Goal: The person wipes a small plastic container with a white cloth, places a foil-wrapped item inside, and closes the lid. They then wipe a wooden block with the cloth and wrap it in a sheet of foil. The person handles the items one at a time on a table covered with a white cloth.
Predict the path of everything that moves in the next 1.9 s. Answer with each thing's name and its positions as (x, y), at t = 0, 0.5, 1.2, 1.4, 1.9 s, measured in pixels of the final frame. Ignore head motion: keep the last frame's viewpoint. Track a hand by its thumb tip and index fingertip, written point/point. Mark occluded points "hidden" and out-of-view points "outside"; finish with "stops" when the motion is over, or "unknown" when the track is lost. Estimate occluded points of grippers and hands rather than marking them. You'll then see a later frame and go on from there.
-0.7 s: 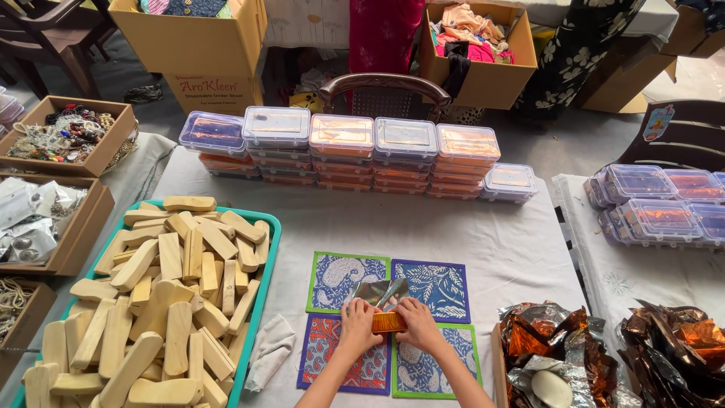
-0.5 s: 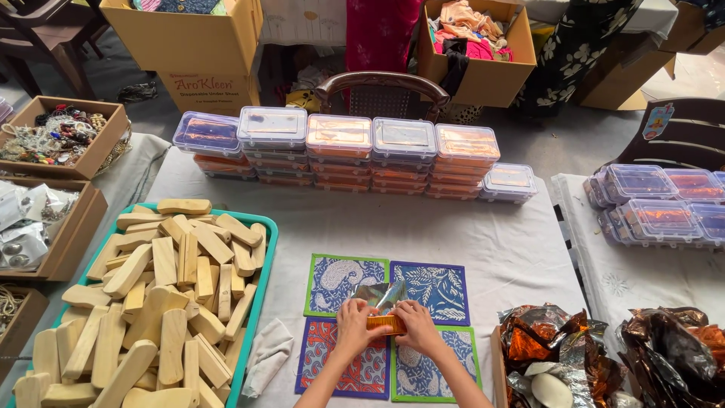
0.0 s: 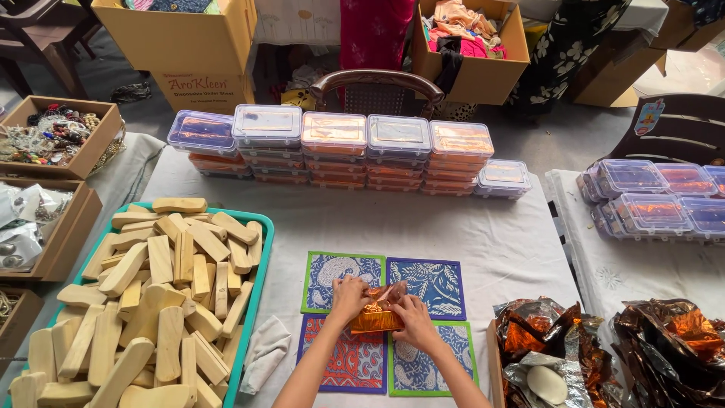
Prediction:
copper and silver foil sheet: (377, 313) (387, 316) (383, 327) stops
left hand: (371, 303)/(367, 293) (380, 319)/(377, 306) (369, 326)/(375, 319) (373, 329)/(375, 319) (376, 331)/(378, 320)
right hand: (396, 337)/(391, 309) (388, 328)/(397, 282) (388, 340)/(391, 317) stops

